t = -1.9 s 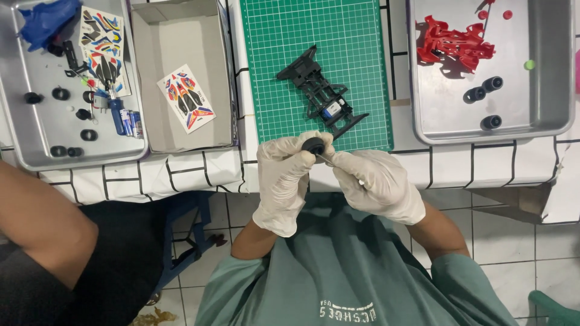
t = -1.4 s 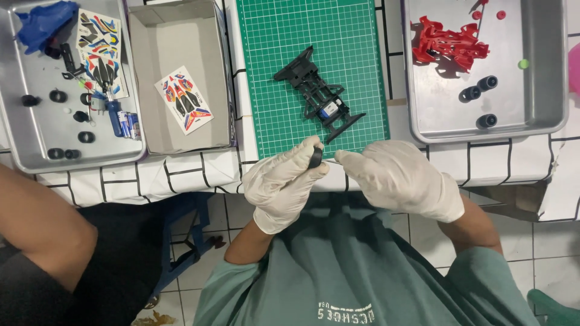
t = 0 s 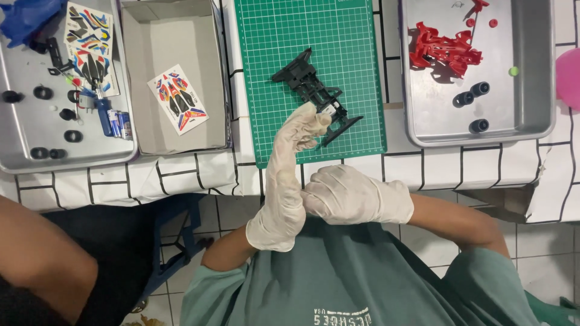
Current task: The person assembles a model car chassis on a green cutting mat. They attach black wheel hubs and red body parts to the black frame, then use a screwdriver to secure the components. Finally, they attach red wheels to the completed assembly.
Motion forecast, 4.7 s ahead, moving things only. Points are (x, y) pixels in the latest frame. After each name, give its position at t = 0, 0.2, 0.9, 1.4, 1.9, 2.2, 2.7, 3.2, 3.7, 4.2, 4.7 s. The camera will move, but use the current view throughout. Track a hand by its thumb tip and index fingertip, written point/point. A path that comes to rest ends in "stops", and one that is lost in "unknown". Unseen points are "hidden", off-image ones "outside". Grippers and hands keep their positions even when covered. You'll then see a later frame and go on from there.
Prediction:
black wheel: (298, 184) (297, 184) (340, 132) (369, 131) (343, 150) (341, 143) (336, 128) stops
thin metal axle: hidden hidden (351, 114) (350, 123) (338, 129) (336, 114) (337, 105) hidden hidden hidden hidden
left hand: (285, 178)/(309, 109) (271, 127)/(314, 97) (341, 144)/(339, 120) (316, 127)/(342, 82) (327, 117)/(321, 82) (329, 116)/(319, 82) (328, 123)/(323, 79) (348, 121)/(335, 69) (342, 125)/(327, 75) stops
right hand: (307, 207)/(304, 197) (313, 179)/(319, 184) (335, 144)/(337, 118) (364, 132)/(363, 120) (350, 157)/(340, 142) (339, 145)/(336, 127) (341, 141)/(339, 119) (512, 70)/(510, 64) (377, 71)/(377, 62) (338, 87)/(331, 81) (340, 89)/(329, 84)

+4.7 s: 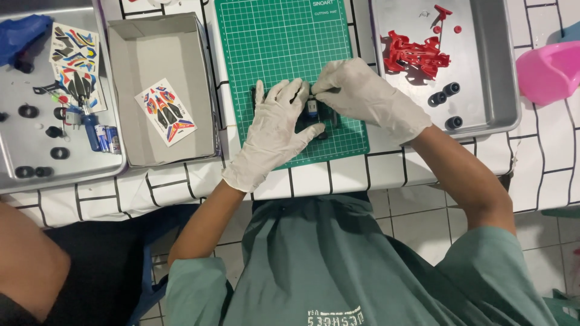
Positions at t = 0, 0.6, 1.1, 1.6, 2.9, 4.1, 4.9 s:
black model car chassis: (295, 110) (298, 107) (300, 105) (297, 107) (300, 114) (305, 110) (306, 120)
black wheel: (321, 136) (321, 136) (325, 136) (325, 134) (335, 129) (330, 126) (326, 140)
black wheel: (451, 89) (451, 89) (451, 89) (451, 89) (451, 89) (451, 89) (355, 94)
left hand: (323, 128)/(308, 88) (315, 109)/(319, 94) (317, 109)/(320, 97) (317, 108)/(317, 98) (320, 129)/(318, 85) (324, 130)/(321, 76) (320, 146)/(331, 99)
right hand: (321, 97)/(310, 93) (326, 142)/(321, 128) (328, 142)/(326, 129) (327, 137)/(330, 123) (329, 134)/(339, 125) (340, 134)/(352, 130) (345, 101)/(353, 87)

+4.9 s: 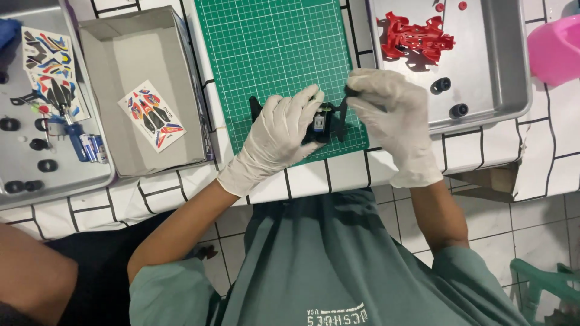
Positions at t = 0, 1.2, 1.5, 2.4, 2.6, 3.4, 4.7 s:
black model car chassis: (300, 120) (299, 122) (298, 122) (294, 122) (293, 123) (288, 94) (297, 95)
black wheel: (323, 139) (321, 139) (321, 141) (315, 141) (317, 141) (318, 109) (326, 108)
thin metal axle: hidden hidden hidden (316, 122) (316, 120) (315, 90) (322, 89)
black wheel: (352, 91) (328, 101) hidden hidden hidden (310, 71) (317, 69)
red car body shell: (417, 38) (417, 38) (417, 38) (417, 38) (417, 38) (417, 38) (476, 25)
left hand: (317, 144)/(326, 96) (324, 138)/(322, 95) (330, 138)/(324, 93) (305, 150)/(303, 91) (307, 153)/(305, 90) (293, 123)/(275, 67) (288, 108)/(262, 63)
right hand: (340, 99)/(349, 83) (330, 111)/(322, 90) (323, 127)/(316, 98) (312, 149)/(308, 97) (317, 149)/(307, 101) (444, 39)/(469, 6) (507, 46)/(500, 21)

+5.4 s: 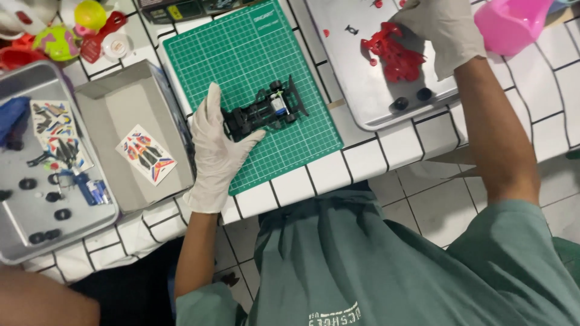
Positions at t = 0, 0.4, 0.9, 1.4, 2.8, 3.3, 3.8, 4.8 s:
black wheel: (424, 94) (424, 94) (422, 96) (364, 96) (263, 161) (265, 165) (266, 167) (277, 161)
thin metal axle: hidden hidden (448, 48) hidden (274, 167) (280, 173) (282, 172) (286, 159)
left hand: (266, 136)/(213, 83) (262, 134)/(213, 84) (267, 136)/(214, 92) (259, 131)/(222, 99) (273, 164)/(257, 145) (272, 165)/(263, 147) stops
right hand: (409, 5)/(412, 4) (433, 28)/(425, 30) (419, 102)/(431, 73) (364, 103)/(368, 85) (285, 167)/(276, 159) (293, 177)/(285, 164) (297, 176)/(288, 165) (298, 159)/(286, 165)

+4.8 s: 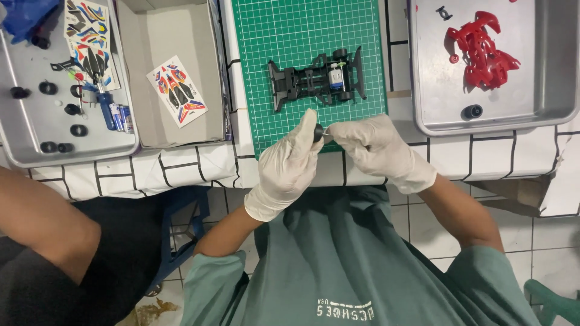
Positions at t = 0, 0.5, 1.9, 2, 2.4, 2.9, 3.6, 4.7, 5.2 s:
black model car chassis: (317, 81) (317, 81) (317, 81) (317, 81) (317, 81) (315, 98) (297, 107) (319, 122) (319, 128)
black wheel: (344, 96) (344, 96) (344, 96) (344, 96) (344, 96) (353, 105) hidden hidden hidden
black wheel: (317, 134) (329, 137) hidden hidden hidden hidden (364, 102) (357, 107) (355, 116)
thin metal axle: (329, 135) hidden hidden hidden (380, 173) (402, 109) (336, 96) (333, 109) hidden
left hand: (315, 138)/(309, 117) (324, 146)/(322, 121) (339, 147)/(341, 168) (341, 148)/(342, 170) (299, 89)/(256, 70) (295, 102)/(281, 80) (296, 85)/(293, 72) (319, 123)/(321, 100) (322, 128)/(322, 106)
right hand: (342, 138)/(326, 141) (352, 143)/(339, 141) (329, 205)/(328, 193) (335, 204)/(329, 194) (378, 181)/(378, 158) (382, 138)/(393, 127) (358, 107)/(363, 90) (351, 113)/(358, 93) (351, 123)/(360, 102)

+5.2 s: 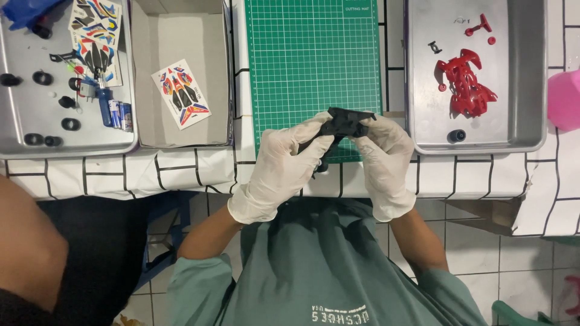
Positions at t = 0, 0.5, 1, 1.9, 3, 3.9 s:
black model car chassis: (330, 138) (334, 126) (304, 107) (313, 129) (315, 127) (318, 106)
black wheel: (360, 130) (367, 129) (329, 123) hidden hidden (341, 114)
black wheel: (457, 136) (457, 136) (419, 124) (352, 104) (343, 112) (333, 85)
left hand: (335, 137)/(336, 117) (332, 120)/(326, 108) (334, 130)/(311, 81) (324, 150)/(335, 114) (336, 141)/(333, 113) (296, 139)/(279, 81)
right hand: (355, 136)/(364, 118) (355, 135)/(376, 123) (449, 119)/(448, 108) (354, 110)/(350, 94) (346, 117)/(341, 104) (465, 115)/(490, 79)

